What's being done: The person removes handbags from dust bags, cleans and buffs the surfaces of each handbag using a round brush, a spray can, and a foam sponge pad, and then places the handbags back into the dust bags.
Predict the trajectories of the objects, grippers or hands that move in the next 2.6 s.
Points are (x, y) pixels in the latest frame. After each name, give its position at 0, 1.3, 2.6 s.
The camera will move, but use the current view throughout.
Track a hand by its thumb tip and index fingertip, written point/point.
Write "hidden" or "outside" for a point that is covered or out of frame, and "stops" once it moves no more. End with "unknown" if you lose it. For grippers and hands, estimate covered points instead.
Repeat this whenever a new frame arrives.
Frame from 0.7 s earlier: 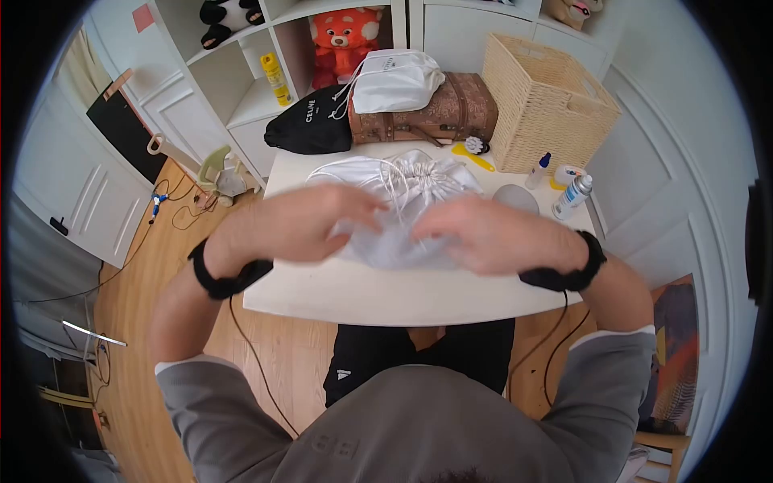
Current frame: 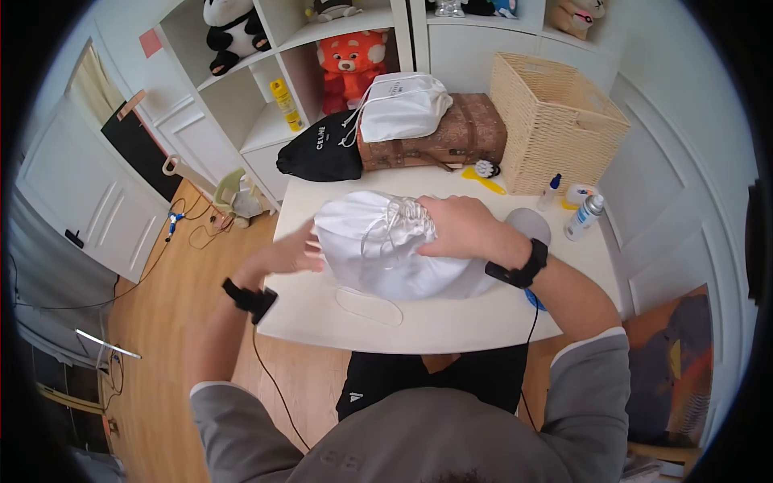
large white satin drawstring dust bag with handbag inside: (396, 248) (413, 250) (397, 244)
left hand: (330, 267)/(323, 212) (380, 176)/(375, 164) (366, 240)/(370, 193)
right hand: (423, 255)/(421, 211) (424, 248)/(425, 215) (421, 241)/(436, 233)

